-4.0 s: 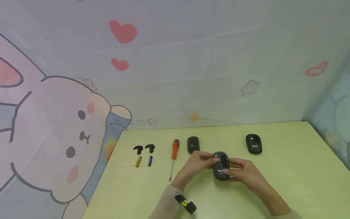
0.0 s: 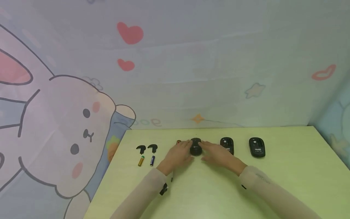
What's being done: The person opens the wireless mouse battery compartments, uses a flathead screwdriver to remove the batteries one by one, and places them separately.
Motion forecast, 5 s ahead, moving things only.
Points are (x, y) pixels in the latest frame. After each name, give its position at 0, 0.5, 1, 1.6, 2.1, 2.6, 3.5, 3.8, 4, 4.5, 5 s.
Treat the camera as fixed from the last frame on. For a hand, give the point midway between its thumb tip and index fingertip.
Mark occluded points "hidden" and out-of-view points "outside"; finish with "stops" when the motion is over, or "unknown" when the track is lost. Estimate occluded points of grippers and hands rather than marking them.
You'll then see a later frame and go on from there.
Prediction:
black wireless mouse: (196, 147) (196, 146) (196, 146) (195, 145) (199, 157) (201, 160) (203, 163) (204, 164) (204, 165) (205, 165) (203, 170)
black battery cover: hidden hidden hidden hidden (199, 151) (201, 152) (205, 155) (205, 156) (205, 156) (206, 156) (204, 161)
left hand: (190, 147) (192, 147) (192, 146) (193, 142) (196, 147) (197, 149) (199, 151) (200, 150) (203, 153) (204, 154) (205, 159)
right hand: (197, 148) (195, 147) (195, 146) (194, 142) (197, 147) (200, 149) (203, 159) (203, 160) (203, 160) (205, 161) (203, 165)

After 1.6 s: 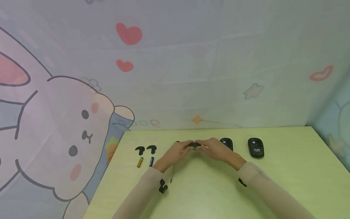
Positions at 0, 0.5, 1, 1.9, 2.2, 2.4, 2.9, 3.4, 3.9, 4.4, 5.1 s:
black wireless mouse: (194, 145) (198, 158) (200, 161) (203, 163) (203, 165) (203, 166) (204, 166) (203, 171) (205, 168) (204, 169) (202, 171)
black battery cover: hidden (199, 152) (201, 153) (204, 156) (205, 156) (204, 157) (205, 157) (203, 162) (206, 159) (205, 159) (202, 153)
left hand: (192, 142) (196, 148) (197, 149) (199, 152) (200, 151) (203, 153) (204, 155) (204, 160) (203, 154) (199, 154) (195, 148)
right hand: (193, 143) (196, 148) (199, 150) (202, 160) (203, 161) (203, 161) (204, 161) (202, 165) (204, 164) (204, 164) (201, 165)

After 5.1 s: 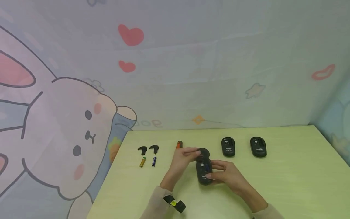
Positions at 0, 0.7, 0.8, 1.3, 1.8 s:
black battery cover: (204, 153) (194, 145) (188, 144) (163, 139) (146, 142)
left hand: (197, 148) (186, 140) (182, 139) (158, 136) (143, 137)

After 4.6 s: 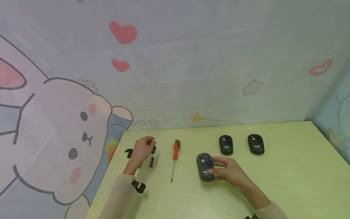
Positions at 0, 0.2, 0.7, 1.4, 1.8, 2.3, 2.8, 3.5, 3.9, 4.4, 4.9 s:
orange-handled screwdriver: (175, 158) (175, 158) (175, 158) (178, 145) (178, 144) (178, 145) (181, 146) (190, 142) (195, 143) (197, 144) (200, 150)
left hand: (156, 138) (165, 140) (176, 145) (176, 145) (175, 145) (181, 137) (181, 129) (187, 126) (193, 128) (194, 133) (199, 140)

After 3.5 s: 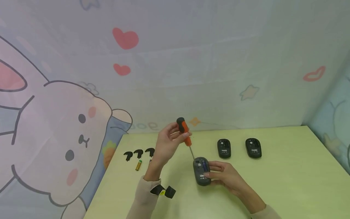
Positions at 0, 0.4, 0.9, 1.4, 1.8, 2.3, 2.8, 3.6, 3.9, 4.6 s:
orange-handled screwdriver: (188, 142) (193, 142) (195, 144) (198, 149) (198, 151) (199, 150) (199, 154) (200, 154) (199, 154) (203, 156)
left hand: (186, 129) (191, 131) (193, 135) (197, 143) (197, 146) (198, 148) (198, 151) (197, 150) (198, 151) (202, 155)

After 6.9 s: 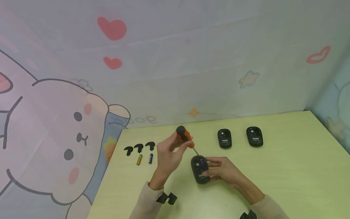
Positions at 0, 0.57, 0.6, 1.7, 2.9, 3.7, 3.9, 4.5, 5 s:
black wireless mouse: (200, 170) (200, 170) (200, 170) (200, 172) (199, 175) (201, 171) (205, 168) (209, 164) (209, 164)
orange-handled screwdriver: (190, 144) (194, 144) (193, 143) (190, 143) (183, 140) (177, 134) (178, 136) (173, 150) (172, 153)
left hand: (189, 137) (193, 139) (193, 137) (188, 136) (180, 129) (171, 120) (173, 122) (172, 137) (170, 140)
right hand: (200, 162) (200, 163) (200, 163) (199, 165) (199, 168) (201, 164) (204, 161) (208, 158) (208, 158)

